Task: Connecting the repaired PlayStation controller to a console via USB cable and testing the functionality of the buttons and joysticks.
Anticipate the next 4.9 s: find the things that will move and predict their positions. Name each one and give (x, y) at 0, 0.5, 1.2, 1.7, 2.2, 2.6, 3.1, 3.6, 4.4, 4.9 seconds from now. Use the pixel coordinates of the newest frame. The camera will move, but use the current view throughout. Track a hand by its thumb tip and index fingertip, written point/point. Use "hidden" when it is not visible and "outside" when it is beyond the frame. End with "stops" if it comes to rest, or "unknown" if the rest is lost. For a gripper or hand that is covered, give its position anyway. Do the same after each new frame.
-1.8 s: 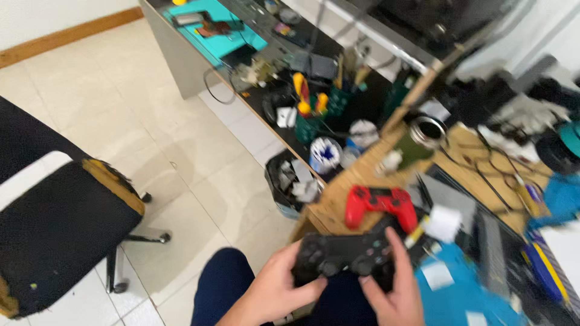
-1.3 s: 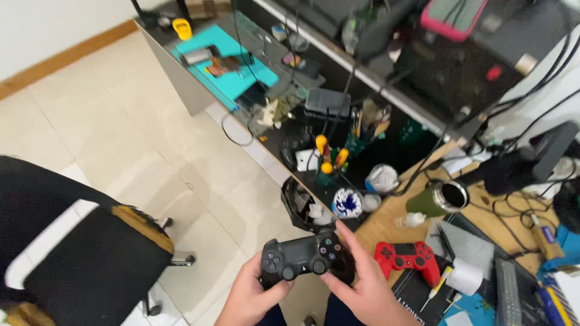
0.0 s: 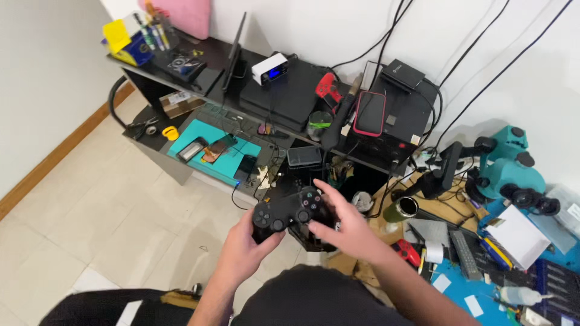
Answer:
black PlayStation controller: (290, 209) (277, 143) (262, 124) (256, 125) (252, 123) (244, 132) (243, 139) (247, 135) (253, 142) (243, 133)
left hand: (282, 238)/(271, 214) (262, 160)/(256, 151) (240, 131)/(241, 124) (237, 132)/(239, 126) (231, 132)/(236, 124) (226, 139)/(229, 132) (223, 142)/(226, 134) (225, 139)/(230, 132) (232, 144)/(239, 137) (224, 137)/(235, 128)
right hand: (310, 227)/(314, 185) (314, 128)/(317, 117) (316, 113)/(327, 109) (316, 114)/(327, 112) (313, 110)/(321, 107) (269, 132)/(263, 141) (253, 155)/(256, 162) (253, 143)/(261, 143) (250, 152)/(271, 149) (278, 115)/(271, 117)

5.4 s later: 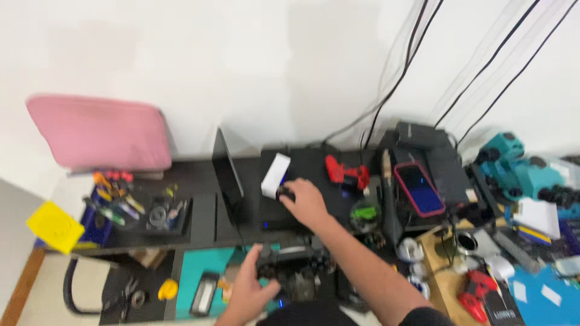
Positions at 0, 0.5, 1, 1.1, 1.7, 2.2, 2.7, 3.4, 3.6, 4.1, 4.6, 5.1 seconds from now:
black PlayStation controller: (292, 261) (291, 268) (284, 283) (283, 284) (287, 289) (302, 278) (325, 251) (324, 255) (324, 252) (323, 256) (325, 258) (317, 281)
black USB cable: (305, 226) (304, 219) (302, 212) (313, 215) (326, 250) (337, 249) (346, 245) (346, 242) (344, 240) (345, 239) (344, 243) (345, 252)
left hand: (278, 284)/(266, 247) (278, 281)/(278, 264) (267, 303)/(260, 272) (265, 304)/(260, 274) (268, 307)/(268, 280) (280, 289)/(287, 268) (304, 255)/(319, 230) (304, 256)/(324, 228) (305, 255)/(324, 228) (300, 254)/(326, 227) (302, 255)/(326, 230) (297, 281)/(318, 260)
right hand: (279, 201)/(281, 190) (277, 200)/(281, 204) (293, 209)/(299, 207) (306, 212)/(307, 213) (326, 246)/(329, 245) (335, 245)/(340, 243) (345, 243)/(348, 241) (344, 240)/(346, 239) (344, 240)/(344, 239) (344, 238)/(343, 238) (342, 242)/(349, 246) (342, 264)/(344, 255)

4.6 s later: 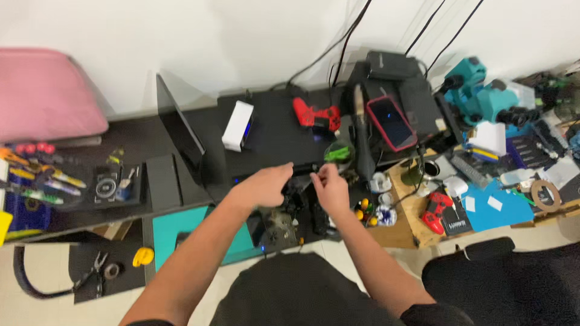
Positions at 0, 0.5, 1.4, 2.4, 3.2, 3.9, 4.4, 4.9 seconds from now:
black PlayStation controller: (298, 194) (293, 218) (302, 231) (285, 214) (285, 194) (285, 214) (299, 217) (297, 213)
black USB cable: (316, 177) (317, 185) (316, 190) (309, 194) (290, 230) (297, 181) (312, 192) (306, 184)
left hand: (275, 194)/(298, 166) (273, 221)/(292, 197) (281, 237)/(296, 219) (266, 229)/(281, 200) (271, 216)/(274, 187) (269, 234)/(279, 200) (281, 235)/(289, 197) (275, 229)/(283, 202)
right hand: (314, 177)/(322, 179) (316, 197)/(317, 188) (314, 196)/(312, 189) (298, 232)/(296, 231) (284, 249)/(284, 250) (297, 185)/(292, 185) (320, 207)/(312, 209) (228, 240)/(245, 216)

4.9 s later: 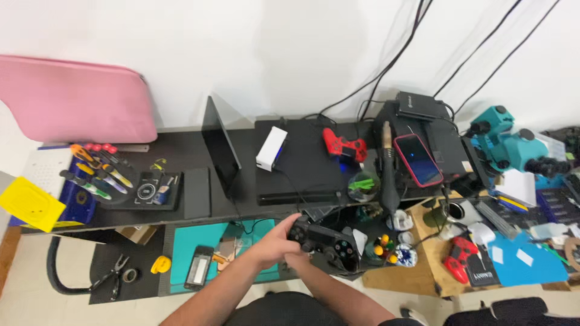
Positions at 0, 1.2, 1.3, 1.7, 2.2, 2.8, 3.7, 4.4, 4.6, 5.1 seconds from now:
black PlayStation controller: (324, 242) (319, 224) (314, 210) (310, 196) (308, 225) (333, 231) (326, 234) (323, 237) (322, 239) (325, 242)
black USB cable: (331, 216) (314, 263) (320, 257) (361, 207) (356, 185) (341, 183) (324, 193) (317, 197) (335, 191) (337, 219)
left hand: (301, 255)/(310, 230) (299, 239)/(301, 209) (298, 228)/(297, 200) (292, 220)/(296, 195) (295, 233)/(311, 200) (308, 241)/(317, 218) (302, 249)/(310, 227) (304, 255)/(308, 227) (294, 253)/(297, 233) (290, 257)/(295, 242)
right hand: (249, 262)/(267, 241) (299, 287)/(312, 290) (309, 280)/(313, 292) (377, 213)/(379, 200) (362, 180)/(355, 179) (339, 187)/(335, 177) (332, 171)/(341, 166) (323, 195)/(312, 195) (341, 187)/(330, 189) (337, 225)/(345, 231)

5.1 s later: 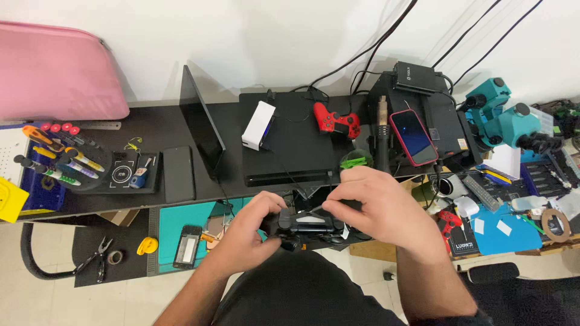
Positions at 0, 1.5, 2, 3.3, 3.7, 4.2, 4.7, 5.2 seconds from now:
black USB cable: (324, 201) (324, 194) (321, 194) (324, 181) stops
right hand: (324, 208)/(332, 213) (319, 213)/(333, 216) (317, 214)/(327, 215) (313, 230)/(338, 194) (315, 231)/(340, 193) stops

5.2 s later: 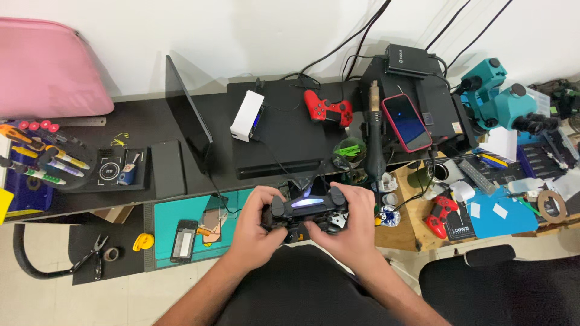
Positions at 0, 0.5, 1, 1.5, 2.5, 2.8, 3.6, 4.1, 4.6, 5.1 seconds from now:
black PlayStation controller: (305, 207) (306, 209) (306, 207) (309, 209) (317, 225) (314, 233) (291, 240) (288, 269) (317, 250) (445, 269)
black USB cable: (316, 174) (317, 174) (313, 170) (314, 170) (336, 185) (339, 189) (332, 192) (321, 184) hidden hidden
left hand: (277, 230)/(277, 219) (278, 231)/(276, 218) (281, 233)/(282, 213) (283, 236)/(285, 214) (287, 247)/(289, 229) (285, 253)/(288, 238) (265, 264)/(264, 251) (260, 285)/(260, 273) (291, 272)/(293, 247) (420, 283)/(402, 249)
right hand: (308, 223)/(332, 187) (308, 225)/(332, 187) (334, 220)/(331, 187) (337, 224)/(327, 196) (324, 230)/(327, 211) (325, 224)/(326, 226) (323, 213)/(316, 211) (298, 220)/(303, 202) (358, 284)/(341, 243) (503, 297)/(478, 268)

